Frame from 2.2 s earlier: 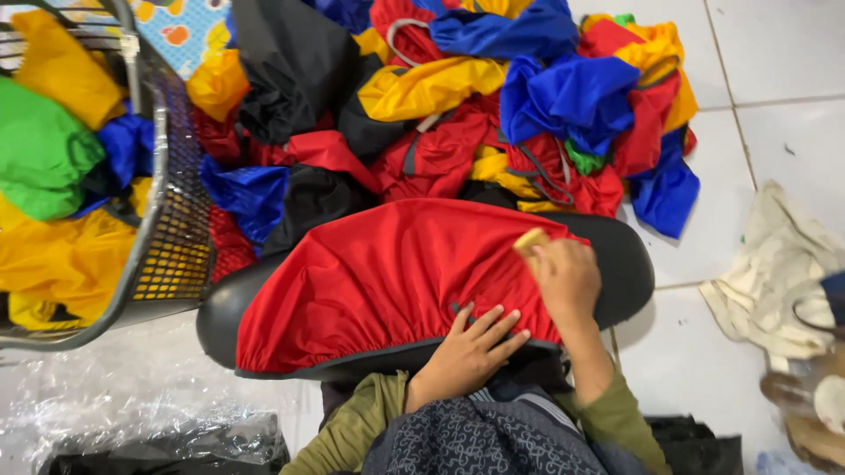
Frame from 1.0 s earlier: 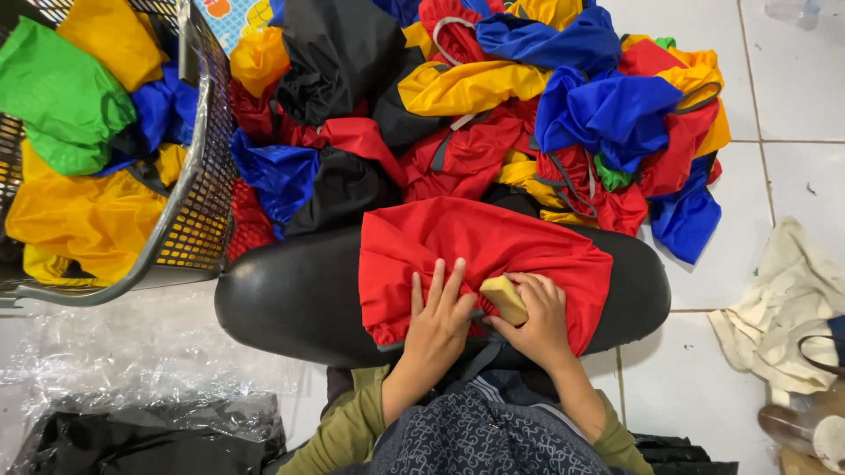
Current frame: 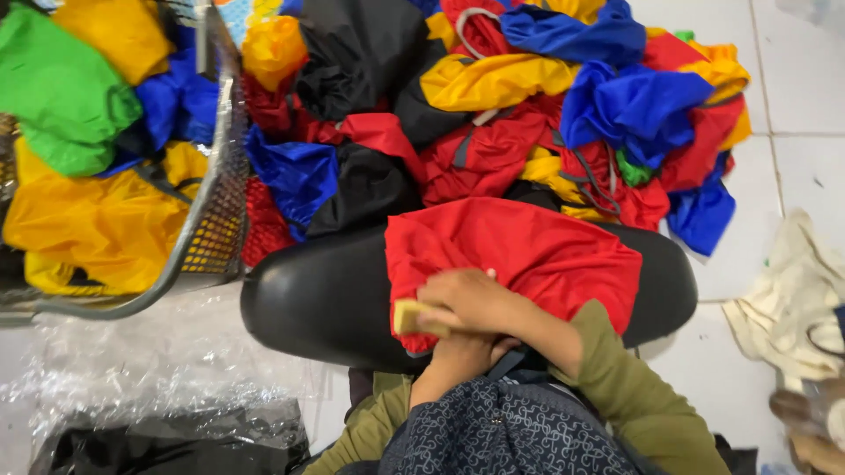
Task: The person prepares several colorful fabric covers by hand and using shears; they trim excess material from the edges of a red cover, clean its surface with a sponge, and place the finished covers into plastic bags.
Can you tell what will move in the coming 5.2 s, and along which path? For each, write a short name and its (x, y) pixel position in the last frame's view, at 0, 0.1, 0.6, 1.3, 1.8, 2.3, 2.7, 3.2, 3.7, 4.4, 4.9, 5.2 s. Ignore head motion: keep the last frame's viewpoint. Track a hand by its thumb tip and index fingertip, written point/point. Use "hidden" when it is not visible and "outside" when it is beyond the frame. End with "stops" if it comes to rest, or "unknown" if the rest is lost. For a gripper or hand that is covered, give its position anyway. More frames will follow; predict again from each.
red fabric cover with grey trim: (508, 261) (513, 271) (508, 289) (495, 281) (470, 281) (460, 282) (475, 285) (447, 311) (453, 300) (448, 308) (439, 303) (479, 299)
yellow sponge: (415, 318) (423, 271) (638, 247) (557, 346) (512, 296) (506, 261) (489, 310) (555, 308) (433, 314) (421, 268) (464, 314) (632, 272)
left hand: (520, 343)/(507, 311) (521, 349)/(509, 313) (526, 356)/(519, 308) (534, 377)/(543, 348) (527, 375)/(539, 371) (529, 359)/(516, 340) (512, 371)/(513, 349) (397, 344)/(389, 315) (427, 357)/(409, 313) (400, 333)/(350, 307) (396, 343)/(376, 321) (473, 357)/(475, 349)
right hand: (421, 297)/(434, 288) (432, 268)/(446, 261) (620, 273)/(630, 275) (571, 342)/(568, 343) (534, 287)/(515, 287) (518, 259)/(524, 256) (511, 295)/(517, 290) (558, 308)/(562, 307) (428, 327)/(440, 320) (429, 276)/(439, 270) (481, 320)/(480, 311) (622, 279)/(624, 287)

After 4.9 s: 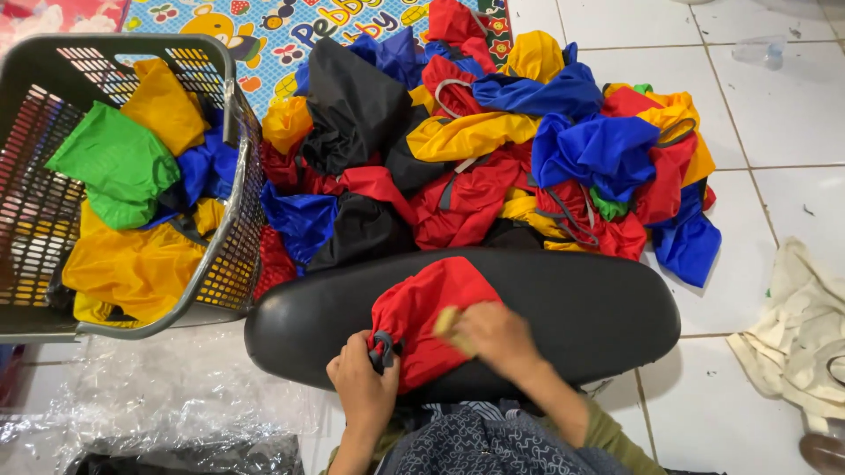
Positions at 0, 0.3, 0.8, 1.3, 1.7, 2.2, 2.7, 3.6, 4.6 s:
red fabric cover with grey trim: (429, 319) (450, 299) (493, 323) (495, 320) (490, 322) (499, 333) (498, 333) (496, 328) (486, 324)
yellow sponge: (452, 327) (593, 273) (508, 279) (545, 294) (576, 316) (576, 316) (576, 316) (573, 312) (520, 348)
left hand: (392, 357)/(373, 337) (449, 353)/(448, 343) (510, 389)/(518, 379) (509, 388)/(518, 377) (510, 395)/(528, 380) (510, 320)/(510, 312) (484, 310)/(492, 291) (505, 372)/(509, 329) (449, 326)/(471, 342)
right hand: (469, 333)/(467, 325) (586, 282)/(592, 290) (505, 284)/(519, 287) (552, 295)/(560, 300) (541, 365)/(540, 329) (521, 348)/(522, 311) (465, 349)/(481, 302) (563, 313)/(584, 287) (537, 349)/(547, 334)

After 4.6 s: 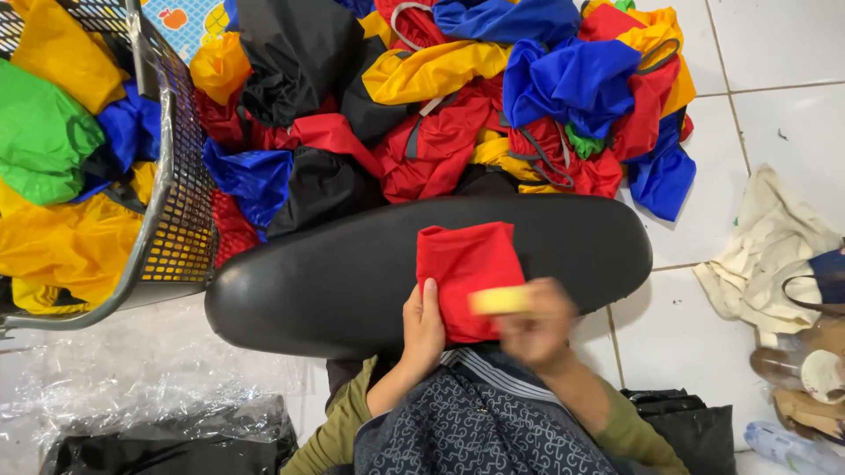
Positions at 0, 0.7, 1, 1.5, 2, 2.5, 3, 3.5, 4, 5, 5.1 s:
red fabric cover with grey trim: (467, 277) (479, 294) (472, 281) (469, 288) (473, 287) (535, 296) (605, 285) (528, 322) (510, 305) (494, 290) (489, 288)
yellow sponge: (502, 301) (541, 257) stops
clear plastic bag: hidden hidden hidden hidden (155, 369) (402, 253) (410, 260) (414, 256) (417, 249) (409, 247) (410, 248)
left hand: (428, 281)/(452, 296) (431, 300)/(454, 300) (297, 324)/(308, 309) (279, 404)/(260, 387) (174, 379)/(167, 370) (450, 321)/(430, 271) (489, 344)/(478, 294) (461, 302)/(466, 288) (486, 324)/(487, 285) (459, 324)/(461, 319) (462, 322)/(465, 317)
right hand: (519, 302)/(530, 286) (490, 300)/(505, 261) (480, 292)/(484, 270) (473, 296)/(477, 280) (482, 292)/(481, 279) (531, 309)/(550, 289) (598, 293)/(645, 276) (540, 303)/(574, 260) (524, 302)/(549, 282) (504, 312)/(473, 295) (495, 310)/(469, 291)

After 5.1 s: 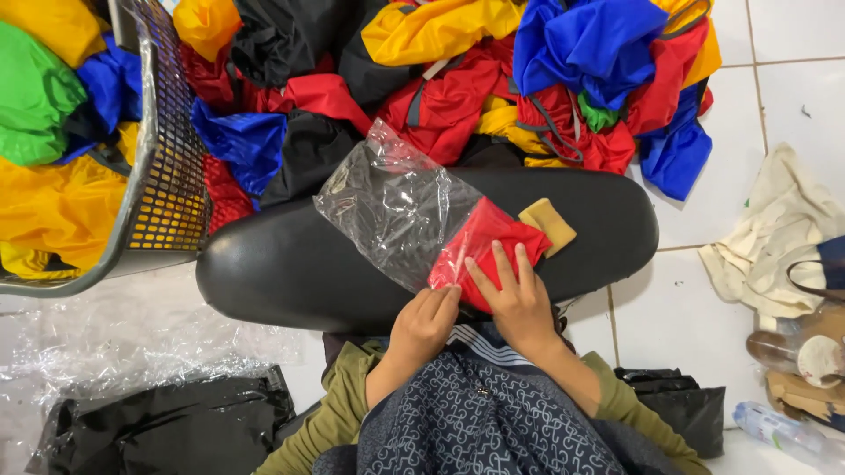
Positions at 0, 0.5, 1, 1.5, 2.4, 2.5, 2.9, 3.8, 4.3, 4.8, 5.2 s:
red fabric cover with grey trim: (486, 256) (476, 250) (437, 221) (435, 221) (397, 226) (391, 218) (392, 219) (404, 233) (414, 269) (409, 264) (410, 263)
clear plastic bag: (403, 211) (400, 214) (417, 210) (419, 218) (414, 250) (410, 249) (413, 255) (435, 277) (428, 298) (414, 258) (420, 265)
left hand: (456, 291)/(459, 286) (480, 313)/(478, 266) (463, 316)/(474, 298) (463, 302)/(470, 298) (456, 346)/(470, 325) (456, 344)/(469, 323) (455, 349)/(470, 332) (385, 320)/(386, 310) (377, 325)/(378, 322) (360, 291)/(368, 296) (449, 306)/(461, 287)
right hand: (491, 278)/(464, 258) (490, 297)/(476, 280) (471, 286)/(446, 252) (480, 289)/(457, 264) (433, 285)/(403, 264) (421, 276)/(396, 255) (428, 283)/(399, 262) (488, 271)/(483, 261) (486, 298)/(476, 294) (467, 249)/(466, 268) (470, 250)/(474, 266)

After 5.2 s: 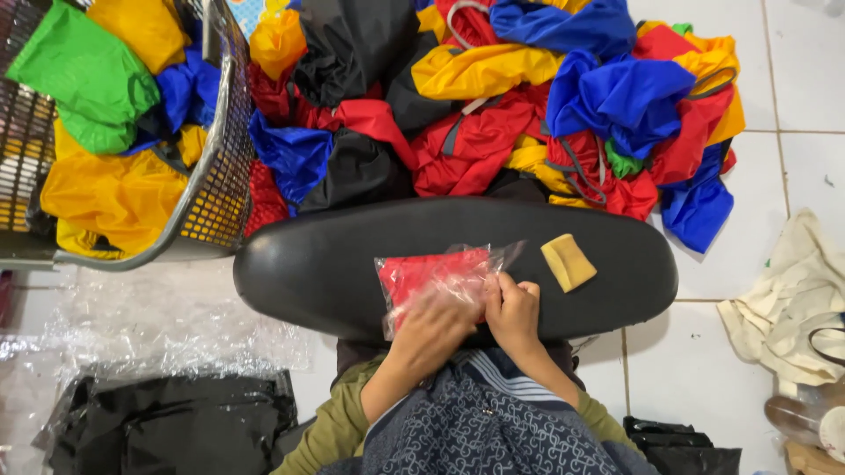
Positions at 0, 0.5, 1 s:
red fabric cover with grey trim: (433, 284) (430, 280) (431, 263)
clear plastic bag: (442, 286) (428, 256) (429, 248)
left hand: (468, 327)/(481, 309) (457, 300)/(464, 266) (446, 279)/(445, 238)
right hand: (490, 278)/(492, 294) (450, 301)/(455, 247) (449, 273)/(453, 234)

